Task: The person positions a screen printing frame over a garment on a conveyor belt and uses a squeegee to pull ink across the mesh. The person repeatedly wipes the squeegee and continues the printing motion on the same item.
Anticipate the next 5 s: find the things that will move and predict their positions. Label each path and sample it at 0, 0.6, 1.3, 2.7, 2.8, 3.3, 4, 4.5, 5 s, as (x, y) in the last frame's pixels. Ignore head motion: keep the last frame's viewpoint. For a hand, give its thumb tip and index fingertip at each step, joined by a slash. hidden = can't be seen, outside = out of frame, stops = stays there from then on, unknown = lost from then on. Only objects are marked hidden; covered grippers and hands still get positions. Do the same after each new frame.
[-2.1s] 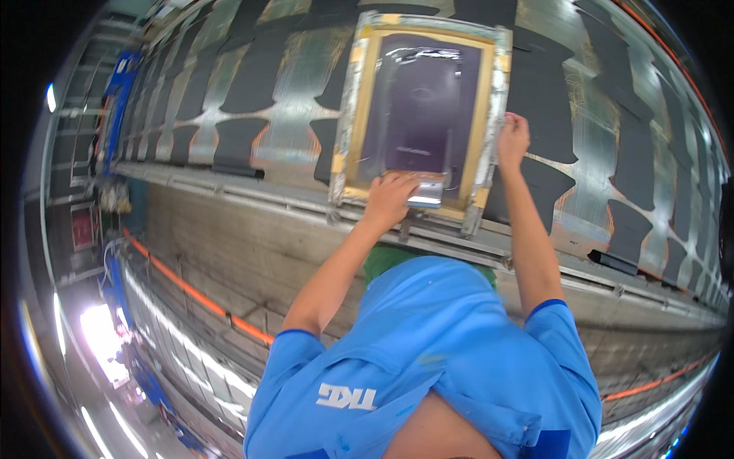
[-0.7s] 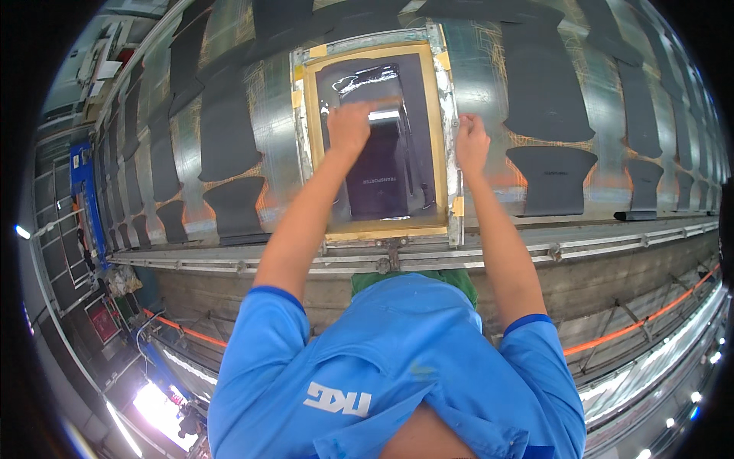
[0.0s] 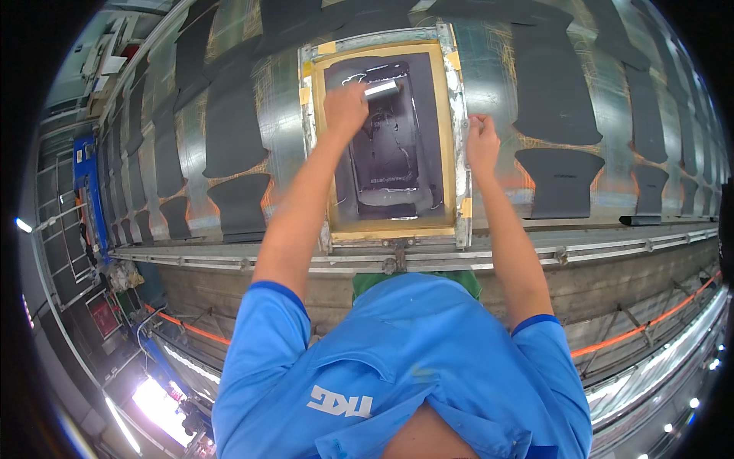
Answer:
metal screen printing frame with yellow tape: (384, 138) (386, 138) (284, 156) (246, 164) (248, 162) (249, 161) (248, 164) (245, 157) (236, 160)
metal-handled squeegee with orange blade: (369, 92) (385, 190) (300, 220) (243, 160) (247, 186) (238, 166) (246, 183) (221, 175) (219, 127)
left hand: (362, 103)/(371, 93) (378, 196)/(387, 188) (299, 237)/(301, 216) (238, 163)/(244, 153) (243, 190)/(248, 181) (234, 172)/(238, 159) (239, 185)/(246, 175) (222, 185)/(221, 179) (220, 140)/(217, 132)
right hand: (475, 117)/(474, 119) (475, 113)/(474, 113) (367, 107)/(370, 105) (300, 136)/(307, 136) (301, 136)/(308, 135) (302, 135)/(309, 135) (301, 136)/(308, 134) (298, 135)/(304, 132) (293, 140)/(299, 138)

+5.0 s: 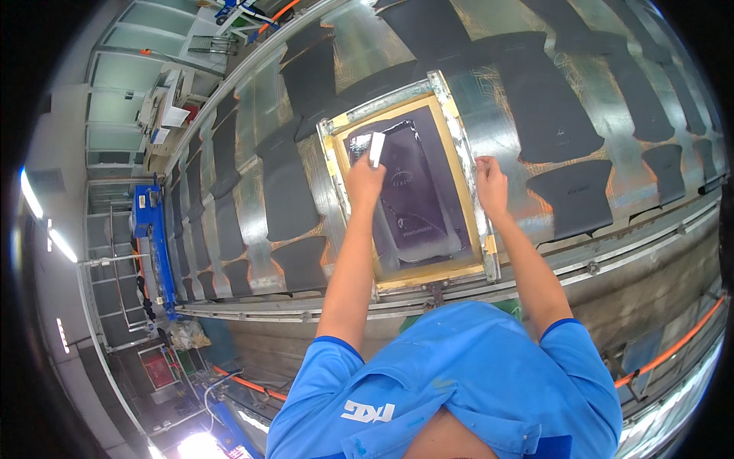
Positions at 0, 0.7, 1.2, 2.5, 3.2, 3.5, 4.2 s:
metal screen printing frame with yellow tape: (406, 187) (391, 198) (304, 230) (313, 226) (315, 227) (315, 226) (287, 235)
metal-handled squeegee with orange blade: (374, 154) (417, 271) (323, 285) (309, 244) (296, 182) (305, 217) (302, 287)
left hand: (378, 167)/(369, 161) (414, 289)/(417, 268) (324, 298)/(323, 281) (304, 249)/(309, 241) (288, 188)/(293, 180) (297, 222)/(304, 214) (300, 295)/(299, 284)
right hand: (479, 161)/(479, 161) (466, 142)/(465, 140) (356, 193)/(359, 190) (359, 196)/(364, 196) (362, 200)/(364, 201) (362, 198)/(365, 199) (331, 192)/(333, 190)

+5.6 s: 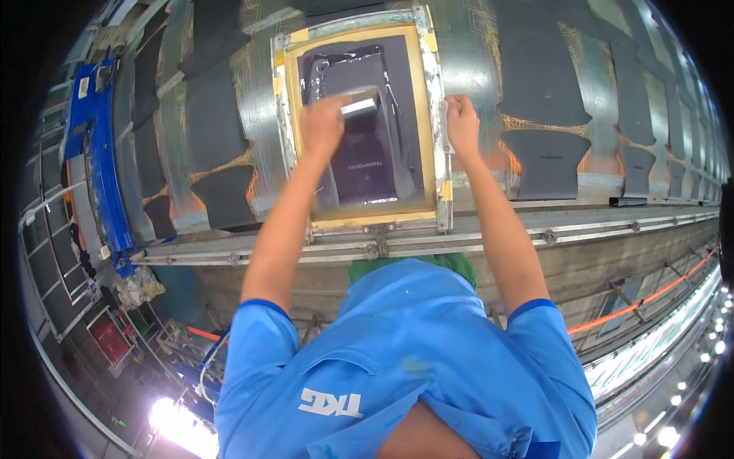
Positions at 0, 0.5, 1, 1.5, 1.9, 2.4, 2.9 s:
metal screen printing frame with yellow tape: (362, 124) (360, 125) (360, 128) (363, 124) (363, 119) (360, 124) (247, 150)
metal-handled squeegee with orange blade: (350, 108) (353, 97) (365, 203) (344, 53) (354, 101) (367, 203) (265, 217)
left hand: (339, 114)/(347, 102) (339, 104)/(352, 95) (360, 205)/(366, 198) (338, 62)/(333, 52) (340, 106)/(353, 99) (362, 209)/(369, 196) (265, 229)/(267, 212)
right hand: (451, 99)/(449, 100) (450, 97)/(448, 97) (447, 90)/(445, 89) (451, 100)/(449, 100) (449, 96)/(447, 97) (453, 85)/(450, 84) (324, 105)/(328, 102)

